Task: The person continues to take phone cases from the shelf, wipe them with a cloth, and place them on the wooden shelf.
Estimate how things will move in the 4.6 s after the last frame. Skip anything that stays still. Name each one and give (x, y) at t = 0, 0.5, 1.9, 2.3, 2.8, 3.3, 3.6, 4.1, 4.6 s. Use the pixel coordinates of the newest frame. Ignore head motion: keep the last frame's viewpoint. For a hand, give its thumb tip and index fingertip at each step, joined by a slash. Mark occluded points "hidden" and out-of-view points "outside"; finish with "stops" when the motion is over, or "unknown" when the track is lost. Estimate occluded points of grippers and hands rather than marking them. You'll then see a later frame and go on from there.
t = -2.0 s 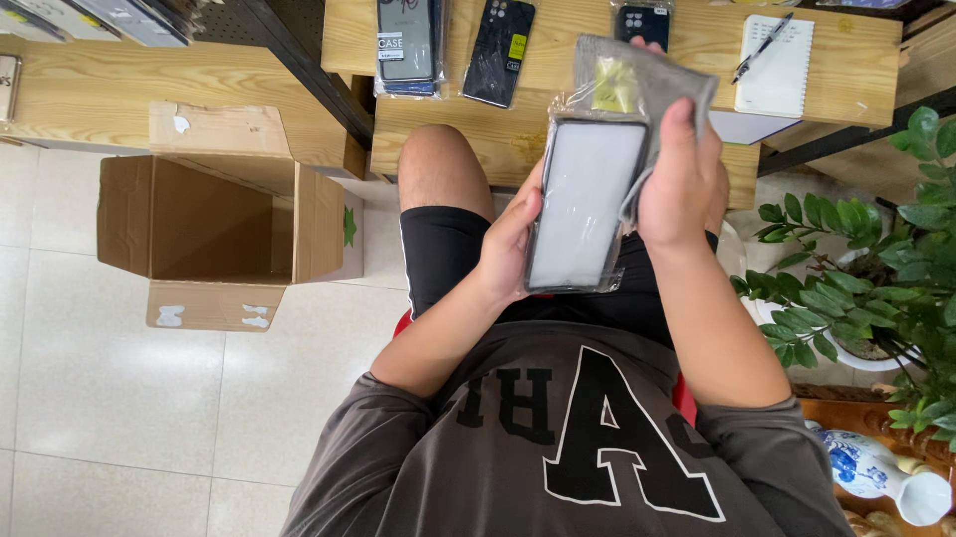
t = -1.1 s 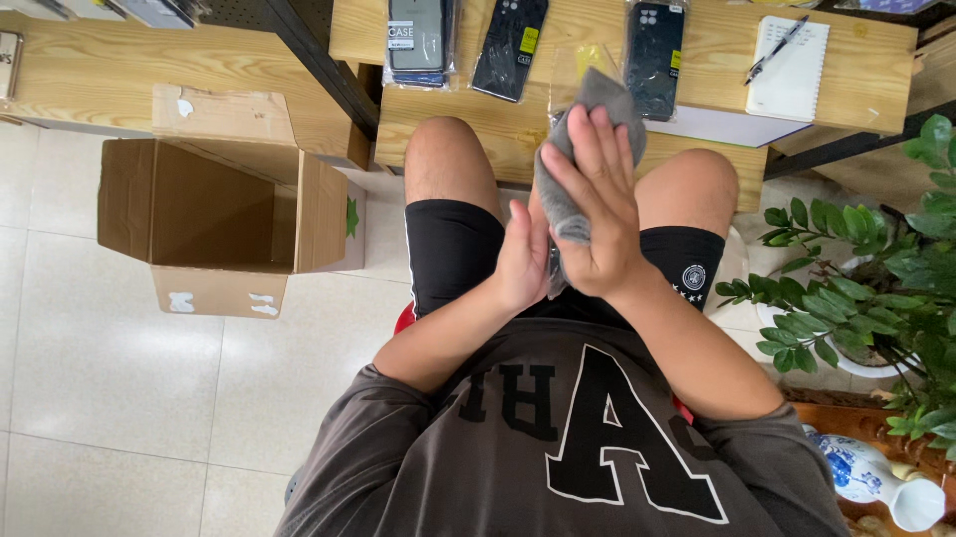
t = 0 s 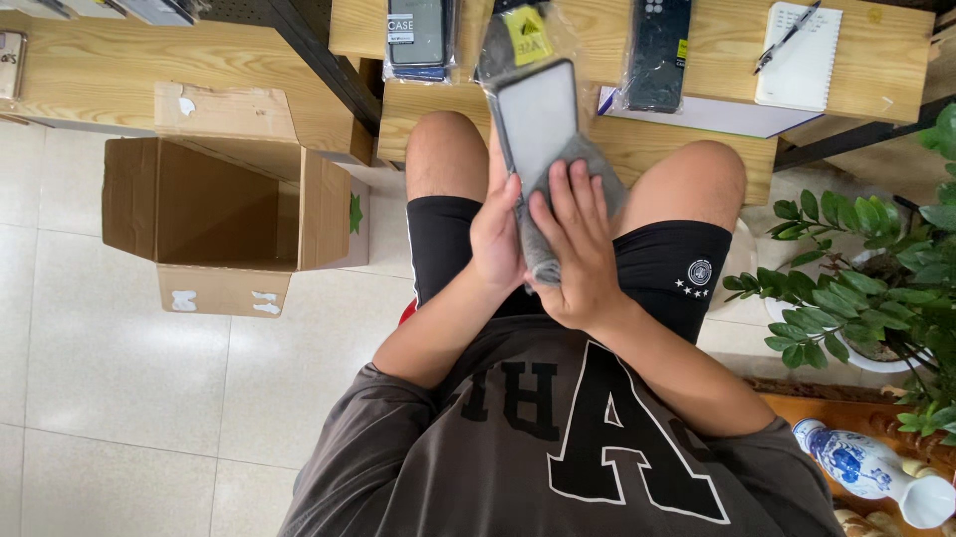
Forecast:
gray cleaning cloth: (568, 201) (615, 152) (660, 173) (590, 169) (615, 172) (657, 168) (648, 197) (596, 198) (711, 147)
bagged black Nike phone case: (541, 134) (578, 220) (577, 197) (516, 193) (530, 200) (556, 200) (515, 165) (553, 195) (542, 178)
left hand: (518, 180)/(499, 112) (587, 239)/(572, 156) (572, 213)/(601, 133) (574, 212)/(605, 156) (578, 234)/(616, 201) (558, 202)/(546, 130) (492, 164)/(470, 126) (556, 202)/(548, 152) (521, 172)/(515, 130)
right hand: (524, 282)/(534, 201) (606, 197)/(621, 117) (676, 188)/(664, 130) (561, 256)/(542, 187) (601, 221)/(578, 155) (697, 134)/(657, 111) (679, 189)/(662, 172) (598, 207)/(600, 158) (797, 164)/(769, 97)

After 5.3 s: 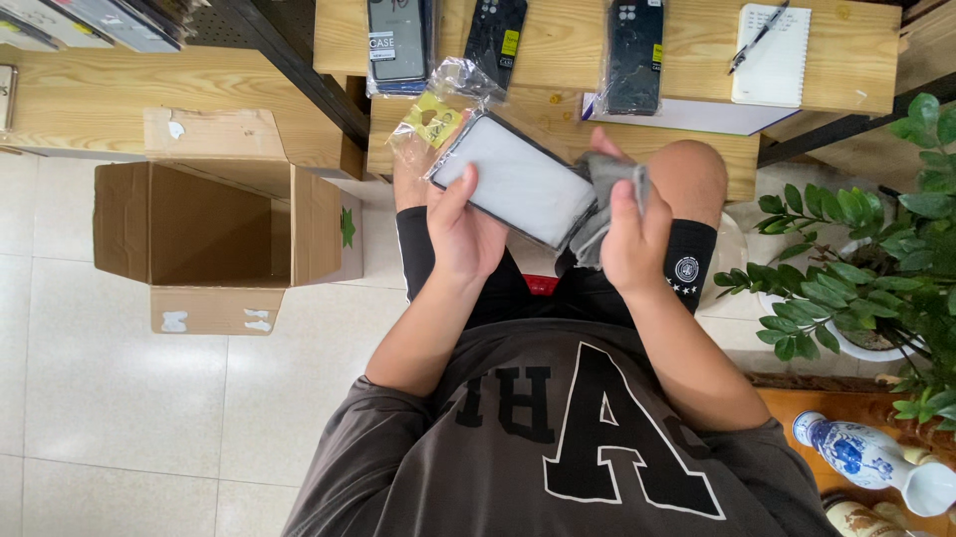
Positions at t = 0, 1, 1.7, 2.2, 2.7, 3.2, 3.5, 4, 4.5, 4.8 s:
gray cleaning cloth: (609, 201) (591, 226) (582, 236) (629, 129) (555, 250) (547, 256) (543, 246) (536, 237) (547, 225) (565, 215)
bagged black Nike phone case: (508, 179) (535, 151) (524, 134) (567, 158) (531, 128) (575, 150) (586, 132) (644, 51) stops
left hand: (471, 164)/(468, 133) (531, 173)/(535, 154) (500, 167)/(502, 116) (553, 232)/(568, 160) (500, 168)/(505, 112) (532, 181)/(548, 130) (560, 138)/(568, 129) (633, 52)/(629, 41) (624, 74)/(600, 22) (587, 211)/(584, 184)
right hand: (622, 189)/(601, 153) (614, 189)/(601, 179) (584, 238)/(574, 203) (537, 191)/(549, 136) (556, 273)/(537, 239) (569, 214)/(567, 198) (546, 217)/(551, 249) (539, 228)/(547, 250) (555, 214)/(555, 237) (571, 201)/(565, 206)

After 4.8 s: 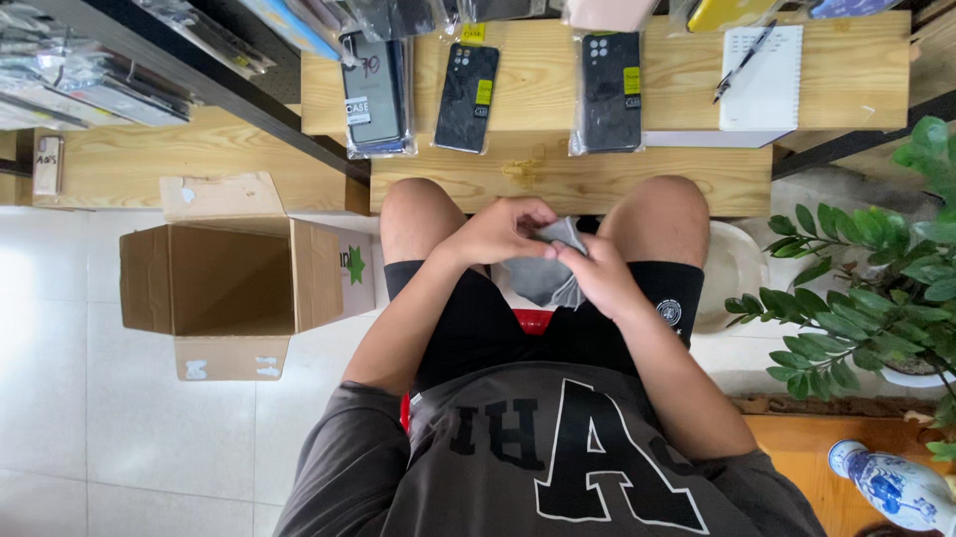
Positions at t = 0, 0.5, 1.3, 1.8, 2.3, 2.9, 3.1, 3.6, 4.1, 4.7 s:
gray cleaning cloth: (544, 265) (566, 245) (558, 232) (590, 210) (581, 249) (553, 196) (510, 212) (484, 302) (558, 220) (485, 286)
bagged black patterned phone case: (466, 97) (466, 97) (486, 102) (491, 168) (519, 172) (540, 208) (520, 196) (483, 158) (535, 210) (491, 178)
left hand: (563, 263)/(562, 233) (533, 214)/(519, 205) (494, 131)/(485, 142) (505, 246)/(485, 212) (476, 261)/(480, 181) (516, 327)/(526, 215) (502, 311)/(496, 205) (443, 251)/(435, 183) (514, 299)/(505, 211) (417, 262)/(446, 188)
right hand: (549, 250)/(546, 254) (671, 236)/(580, 210) (570, 212)/(574, 211) (602, 223)/(615, 203) (576, 269)/(582, 232) (529, 235)/(540, 180) (471, 292)/(467, 220) (484, 337)/(455, 313) (554, 272)/(554, 205) (483, 317)/(456, 283)

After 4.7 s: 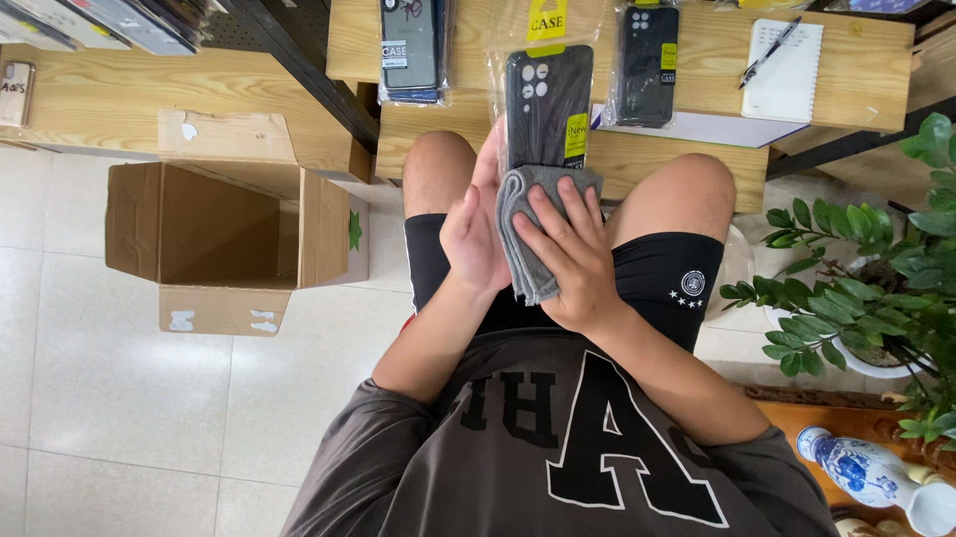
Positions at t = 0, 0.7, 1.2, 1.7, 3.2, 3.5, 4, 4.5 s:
gray cleaning cloth: (544, 227) (579, 143) (533, 247) (621, 207) (637, 193) (651, 192) (607, 216) (569, 234)
bagged black patterned phone case: (547, 127) (562, 161) (521, 114) (520, 157) (549, 216) (547, 211) (531, 205) (512, 216)
left hand: (476, 198)/(507, 128) (531, 202)/(547, 152) (504, 179)/(478, 117) (538, 197)/(510, 146) (577, 225)/(563, 216) (566, 223)/(551, 210) (560, 212)/(552, 199) (560, 204)/(556, 192)
right hand: (538, 259)/(514, 222) (550, 183)/(553, 131) (521, 274)/(499, 249) (636, 197)/(642, 178) (618, 215)/(643, 165) (664, 217)/(690, 186) (601, 211)/(607, 174) (560, 235)/(553, 194)

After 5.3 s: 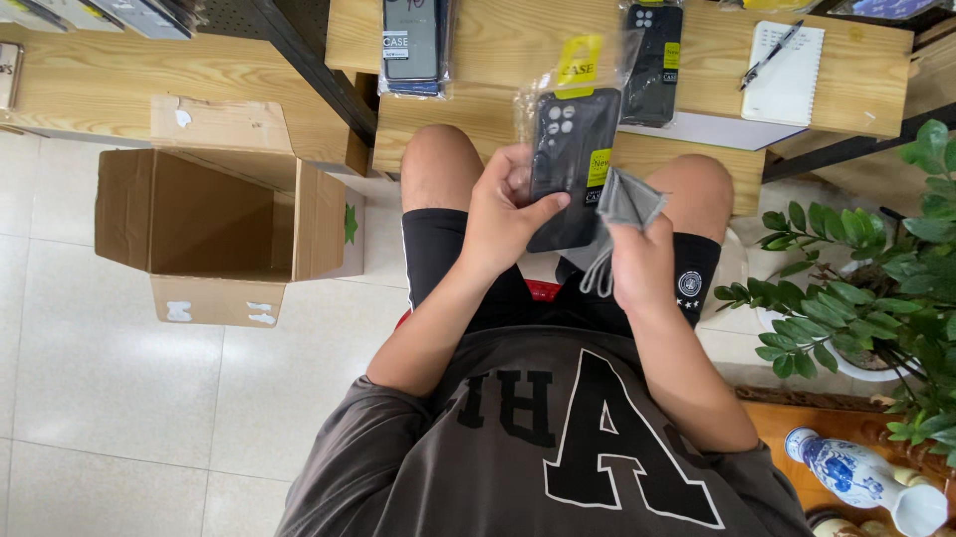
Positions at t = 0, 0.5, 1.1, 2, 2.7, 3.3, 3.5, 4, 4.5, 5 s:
gray cleaning cloth: (623, 216) (619, 226) (643, 210) (638, 184) (640, 164) (607, 199) (578, 225) (575, 183) (562, 215) (564, 211)
bagged black patterned phone case: (572, 167) (616, 136) (580, 154) (589, 208) (573, 198) (578, 170) (580, 182) (539, 243) (531, 229) (537, 240)
left hand: (572, 199)/(548, 161) (594, 221)/(567, 165) (554, 191)/(543, 170) (564, 210)/(556, 189) (538, 212)/(527, 187) (505, 232)/(506, 203) (441, 216)/(532, 171) (531, 239)/(536, 158) (523, 227)/(529, 142) (531, 221)/(547, 164)
right hand: (597, 191)/(613, 175) (622, 189)/(626, 182) (671, 222)/(684, 209) (651, 186)/(639, 158) (632, 187)/(618, 153) (604, 239)/(601, 197) (556, 269)/(540, 231) (550, 230)/(553, 174) (570, 244)/(561, 201) (550, 255)/(544, 210)

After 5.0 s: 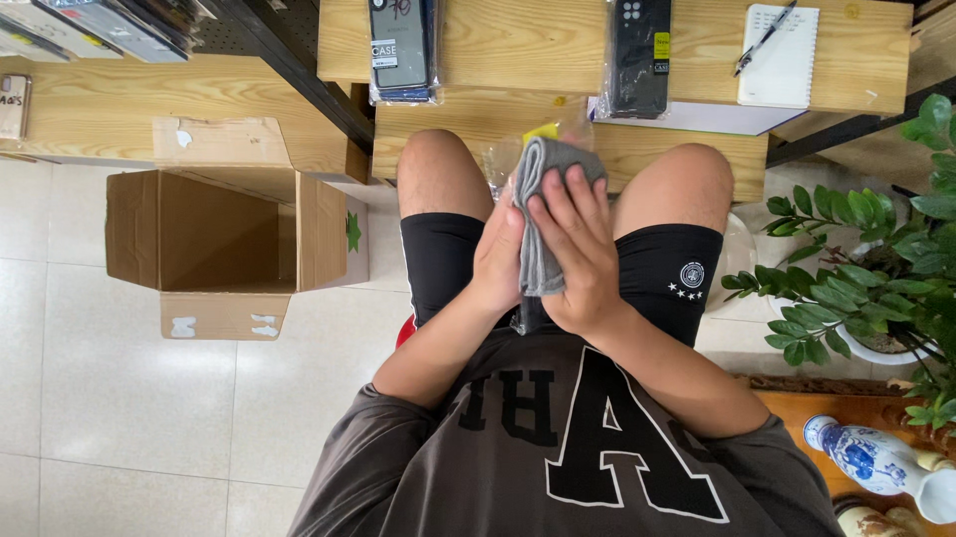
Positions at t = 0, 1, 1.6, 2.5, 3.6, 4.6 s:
gray cleaning cloth: (553, 206) (550, 222) (627, 175) (618, 182) (570, 216) (603, 184)
bagged black patterned phone case: (529, 236) hidden (566, 246) (570, 259) (529, 308) (542, 198)
left hand: (521, 217)/(535, 160) (557, 242)/(565, 164) (561, 244)/(564, 157) (584, 279)/(592, 189) (558, 278)/(572, 233) (525, 177)/(551, 166)
right hand: (541, 250)/(532, 206) (512, 237)/(503, 198) (635, 187)/(629, 162) (614, 197)/(605, 163) (529, 262)/(508, 216) (644, 182)/(616, 154)

